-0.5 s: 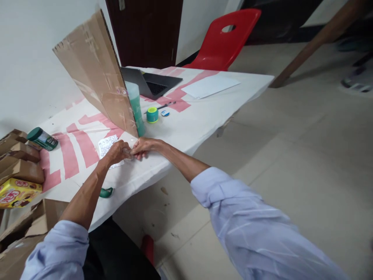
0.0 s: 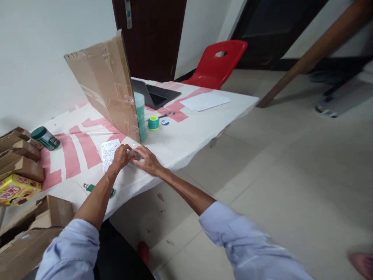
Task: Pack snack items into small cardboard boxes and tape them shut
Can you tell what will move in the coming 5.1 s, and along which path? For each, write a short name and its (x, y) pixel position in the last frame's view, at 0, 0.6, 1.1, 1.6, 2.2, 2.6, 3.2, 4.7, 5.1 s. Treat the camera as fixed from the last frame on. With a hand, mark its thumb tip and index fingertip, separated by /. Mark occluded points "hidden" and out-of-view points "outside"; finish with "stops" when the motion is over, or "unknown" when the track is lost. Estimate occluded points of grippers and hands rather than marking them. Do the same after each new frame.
open small cardboard box: (34, 233) (34, 233) (34, 233) (34, 233) (34, 233) (34, 233) (36, 251) outside outside
left hand: (133, 155)/(131, 151) (131, 160)/(133, 158) (132, 169)/(136, 159) (133, 236)/(138, 221) outside/(121, 259) outside outside/(6, 248) outside outside
right hand: (135, 159)/(132, 153) (135, 159)/(132, 152) (137, 158)/(135, 150) (135, 149)/(134, 149) (134, 163)/(134, 154) (89, 192)/(92, 191) (62, 251)/(48, 227) outside outside

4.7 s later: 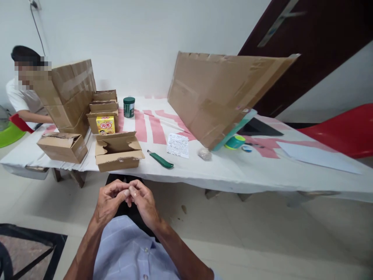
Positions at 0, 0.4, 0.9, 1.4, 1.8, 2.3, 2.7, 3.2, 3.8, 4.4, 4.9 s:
small scrap of clear tape: (128, 191) (121, 203) (124, 203) (128, 203) (126, 205) (124, 212) (122, 214) (132, 203) (147, 195) (211, 151) hidden
left hand: (131, 192)/(132, 191) (121, 203)/(121, 207) (117, 203)/(115, 211) (129, 205)/(128, 207) (128, 207)/(128, 211) (124, 212)/(122, 218) (125, 209)/(118, 218) (129, 206)/(123, 212) (150, 193)/(143, 200) (154, 196)/(149, 200) (153, 197)/(150, 200)
right hand: (130, 185)/(129, 192) (120, 197)/(119, 201) (131, 190)/(131, 199) (128, 198)/(127, 200) (130, 200)/(126, 201) (125, 202)/(127, 213) (127, 205)/(124, 209) (136, 202)/(132, 203) (150, 191)/(146, 195) (213, 149)/(210, 152) (218, 146)/(214, 148)

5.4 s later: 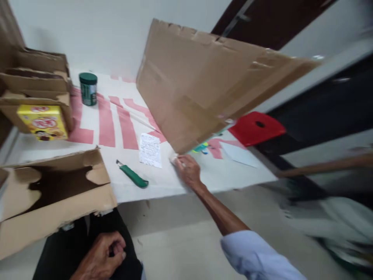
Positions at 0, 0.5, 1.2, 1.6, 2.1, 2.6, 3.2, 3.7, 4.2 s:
open small cardboard box: (58, 194) (58, 194) (66, 191) (61, 204) (64, 202) (43, 162) (24, 147) (24, 146) (30, 128)
left hand: (122, 256)/(123, 255) outside (48, 199)/(40, 185) (9, 210)/(11, 178) (28, 235)/outside (14, 189)/outside (55, 160)/(51, 167) (51, 157)/(49, 168) (53, 142)/(50, 154)
right hand: (176, 159)/(174, 163) (172, 157)/(169, 156) (91, 202)/(99, 188) (110, 218)/(105, 189) (107, 181)/(109, 181) (89, 140)/(88, 140) (87, 164)/(84, 161) (101, 183)/(98, 188) (102, 183)/(99, 188)

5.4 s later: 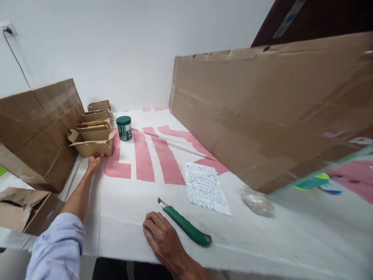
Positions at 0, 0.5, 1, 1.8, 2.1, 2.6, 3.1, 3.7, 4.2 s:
small cardboard box with torn taped flaps: (28, 210) (28, 210) (28, 210) (28, 210) (28, 210) (28, 210) (28, 210) (40, 211) (90, 232)
left hand: (103, 153)/(100, 152) (106, 161)/(106, 159) (108, 163)/(108, 161) (107, 162)/(106, 153) (107, 162)/(107, 153) (111, 215)/(115, 200) outside (4, 221)/outside (52, 257)/(46, 231)
right hand: (148, 228)/(145, 234) (124, 145)/(131, 137) (122, 140)/(130, 133) (142, 200)/(139, 193) unknown

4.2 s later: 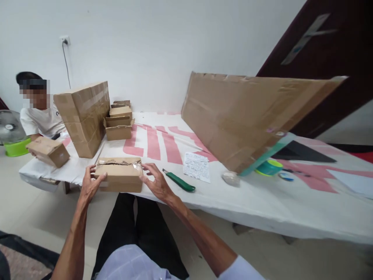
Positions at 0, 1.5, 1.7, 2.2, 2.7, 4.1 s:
small cardboard box with torn taped flaps: (119, 174) (134, 181) (137, 181) (141, 178) (136, 177) (131, 180)
left hand: (104, 172)/(96, 166) (118, 197)/(115, 171) (124, 201)/(120, 169) (133, 200)/(118, 164) (130, 201)/(115, 166) (139, 195)/(123, 167)
right hand: (141, 175)/(140, 166) (153, 173)/(153, 171) (159, 172)/(157, 170) (162, 170)/(161, 172) (158, 166)/(156, 163) (126, 178)/(126, 179)

